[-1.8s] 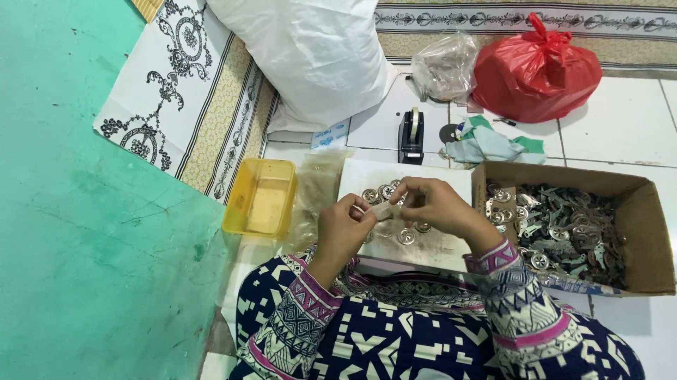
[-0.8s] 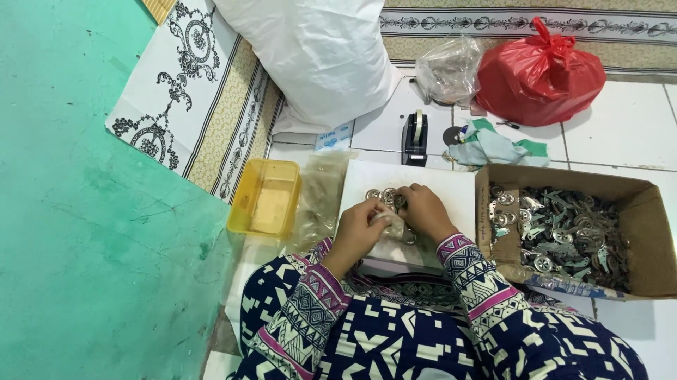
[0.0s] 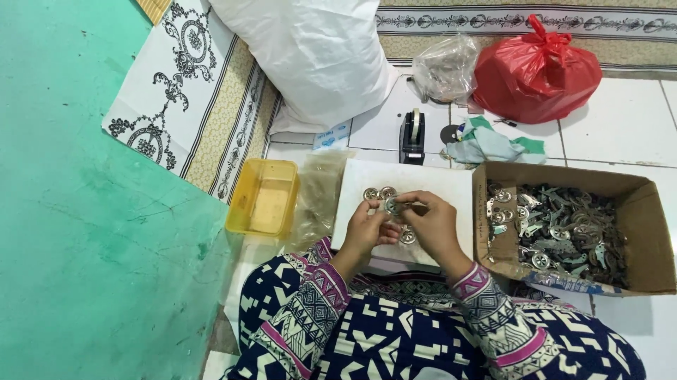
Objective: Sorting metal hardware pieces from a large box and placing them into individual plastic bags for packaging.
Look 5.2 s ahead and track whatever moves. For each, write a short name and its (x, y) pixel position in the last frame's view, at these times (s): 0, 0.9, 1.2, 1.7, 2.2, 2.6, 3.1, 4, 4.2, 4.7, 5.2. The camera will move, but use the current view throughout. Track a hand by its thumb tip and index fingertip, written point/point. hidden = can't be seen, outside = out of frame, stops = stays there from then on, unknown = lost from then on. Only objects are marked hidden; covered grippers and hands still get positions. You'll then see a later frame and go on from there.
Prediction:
small clear plastic bag: (385, 220) (395, 206) (396, 209) (395, 210) (382, 219) (381, 208) (341, 187) (394, 213) (396, 211) (388, 215) (390, 193)
bunch of round metal pieces: hidden hidden hidden hidden hidden hidden hidden (427, 193) (419, 182) (388, 194) hidden
left hand: (388, 214)/(384, 205) (388, 215)/(390, 202) (394, 216)/(397, 201) (388, 212)/(392, 200) (367, 218)/(360, 211) (372, 199)/(370, 194) (336, 185)/(332, 183) (384, 198)/(382, 204) (386, 198)/(385, 200) (375, 192)/(376, 190) (375, 185)/(377, 181)
right hand: (403, 214)/(395, 199) (398, 212)/(406, 186) (396, 207)/(411, 171) (395, 206)/(407, 174) (401, 218)/(398, 206) (407, 184)/(411, 183) (362, 232)/(359, 223) (416, 197)/(423, 176) (420, 181)/(428, 155) (392, 207)/(386, 186) (427, 260)/(436, 209)

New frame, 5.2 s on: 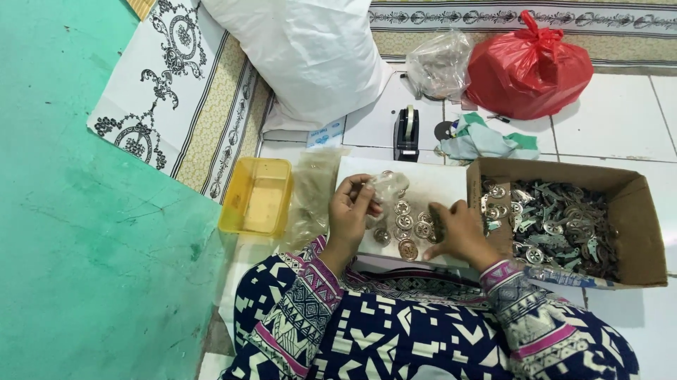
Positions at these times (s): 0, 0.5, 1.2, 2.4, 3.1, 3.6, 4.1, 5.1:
small clear plastic bag: (385, 192) (383, 193) (388, 203) (383, 223) (383, 214) (359, 194) (347, 187) (375, 210)
bunch of round metal pieces: (417, 227) (403, 204) (404, 213) (376, 202) hidden hidden hidden hidden
left hand: (369, 184)/(372, 180) (366, 184)/(368, 180) (374, 192)/(375, 186) (373, 211)/(372, 181) (368, 203)/(368, 174) (347, 180)/(349, 182) (331, 175)/(332, 181) (364, 194)/(362, 194)
right hand: (423, 259)/(431, 207) (394, 218)/(406, 187) (400, 216)/(404, 209) (382, 206)/(377, 192) (391, 208)/(393, 167) (397, 201)/(398, 195) (354, 214)/(359, 207) (397, 230)/(398, 210)

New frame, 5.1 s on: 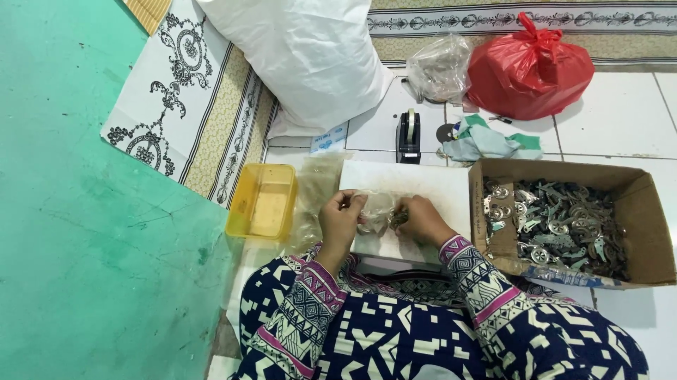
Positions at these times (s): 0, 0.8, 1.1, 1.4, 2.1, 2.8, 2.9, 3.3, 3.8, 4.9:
small clear plastic bag: (376, 212) (369, 214) (368, 216) (387, 212) (366, 205) (365, 204) (366, 204) (367, 205) (366, 213) (409, 218)
bunch of round metal pieces: (399, 216) (373, 187) (367, 195) (382, 216) hidden hidden hidden hidden hidden hidden
bunch of round metal pieces: hidden (404, 224) (404, 224) (422, 226) (411, 223) (391, 215) (390, 215) (387, 217) (374, 187) hidden
left hand: (364, 196)/(363, 196) (360, 188)/(361, 189) (356, 187)/(356, 189) (378, 199)/(378, 196) (352, 188)/(355, 188) (354, 187)/(354, 189) (354, 188)/(354, 188) (357, 188)/(357, 189) (357, 187)/(357, 188) (384, 210)/(395, 194)
right hand: (399, 232)/(399, 212) (372, 197)/(373, 180) (386, 193)/(378, 172) (428, 245)/(422, 212) (409, 235)/(414, 223) (391, 227)/(390, 212) (390, 227)/(390, 213) (387, 229)/(386, 213) (363, 199)/(366, 173) (417, 212)/(425, 207)

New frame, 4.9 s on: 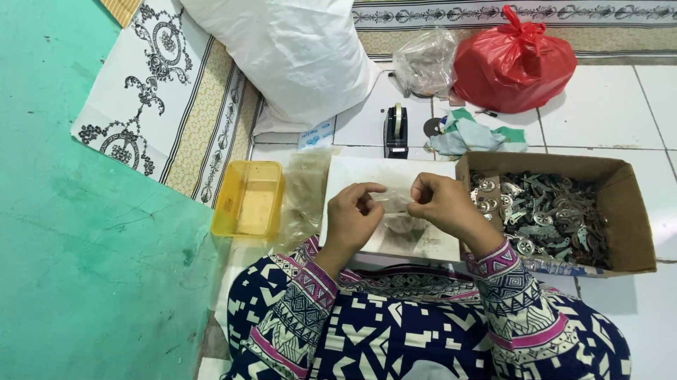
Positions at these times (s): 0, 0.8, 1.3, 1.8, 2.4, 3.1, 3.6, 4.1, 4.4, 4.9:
small clear plastic bag: (399, 214) (418, 228) (415, 226) (415, 210) (407, 212) (401, 216) (400, 217) (405, 212) (406, 216) (409, 216)
left hand: (374, 207)/(385, 191) (418, 244)/(410, 231) (424, 242)/(414, 230) (420, 222)/(405, 218) (398, 189)/(391, 191) (390, 195)/(396, 188) (387, 186)/(396, 186) (410, 203)/(398, 198) (408, 214)/(397, 211) (405, 223)/(396, 202)
right hand: (407, 208)/(414, 203) (448, 189)/(452, 170) (414, 214)/(415, 211) (419, 198)/(425, 181) (421, 188)/(423, 180) (420, 195)/(415, 184) (411, 201)/(416, 182) (410, 202)/(414, 194) (412, 206)/(422, 200) (418, 201)/(426, 198)

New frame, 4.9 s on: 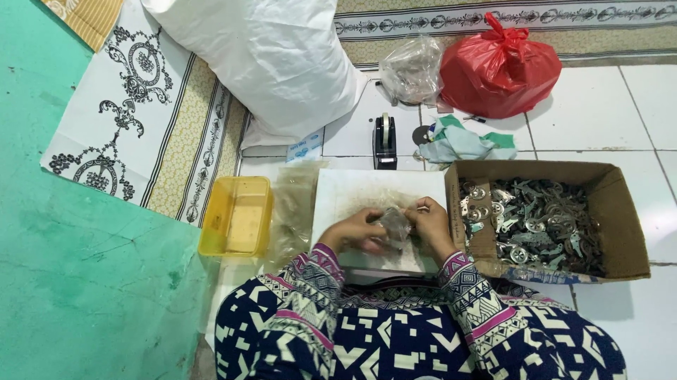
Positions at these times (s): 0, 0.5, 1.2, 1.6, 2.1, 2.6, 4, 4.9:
small clear plastic bag: (395, 227) (385, 226) (381, 231) stops
left hand: (391, 235)/(381, 213) (390, 221)/(382, 218) (370, 210)/(376, 208) (381, 211)/(378, 207) (376, 217)/(375, 205) (374, 216)/(374, 205) (375, 218)/(372, 212) (384, 213)/(381, 208)
right hand: (403, 211)/(411, 208) (394, 216)/(398, 205) (403, 203)/(396, 204) (399, 221)/(401, 216) (394, 151)/(395, 155) (386, 158)/(400, 161) (398, 154)/(397, 162) (385, 210)/(389, 212)

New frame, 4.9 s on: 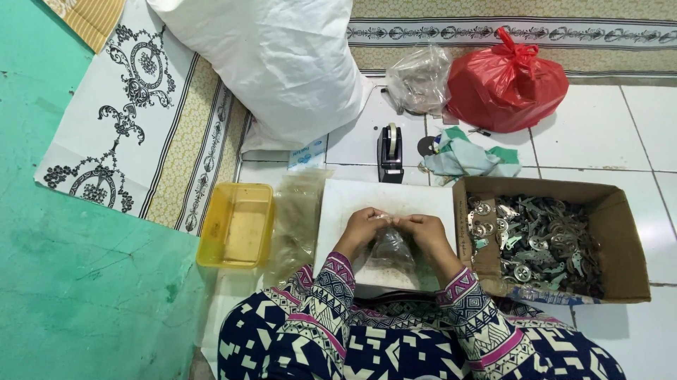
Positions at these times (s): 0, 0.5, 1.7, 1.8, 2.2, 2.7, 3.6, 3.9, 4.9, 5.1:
small clear plastic bag: (390, 246) (390, 245) (392, 251) (393, 252) (393, 248) (393, 236) (392, 236) (395, 242) (398, 233) (393, 238)
left hand: (392, 226)/(388, 219) (397, 232)/(389, 216) (393, 231)/(386, 216) (394, 232)/(387, 216) (394, 228)/(388, 222) (360, 220)/(371, 217) (400, 235)/(387, 225) (386, 213)/(365, 206) (401, 234)/(386, 226) (395, 237)/(388, 225)
right hand: (394, 223)/(397, 224) (402, 228)/(400, 227) (392, 220)/(394, 214) (390, 220)/(392, 218) (401, 232)/(415, 216) (398, 252)/(404, 239) (403, 238)/(409, 210) (410, 238)/(418, 224) (399, 239)/(406, 214) (402, 228)/(405, 219)

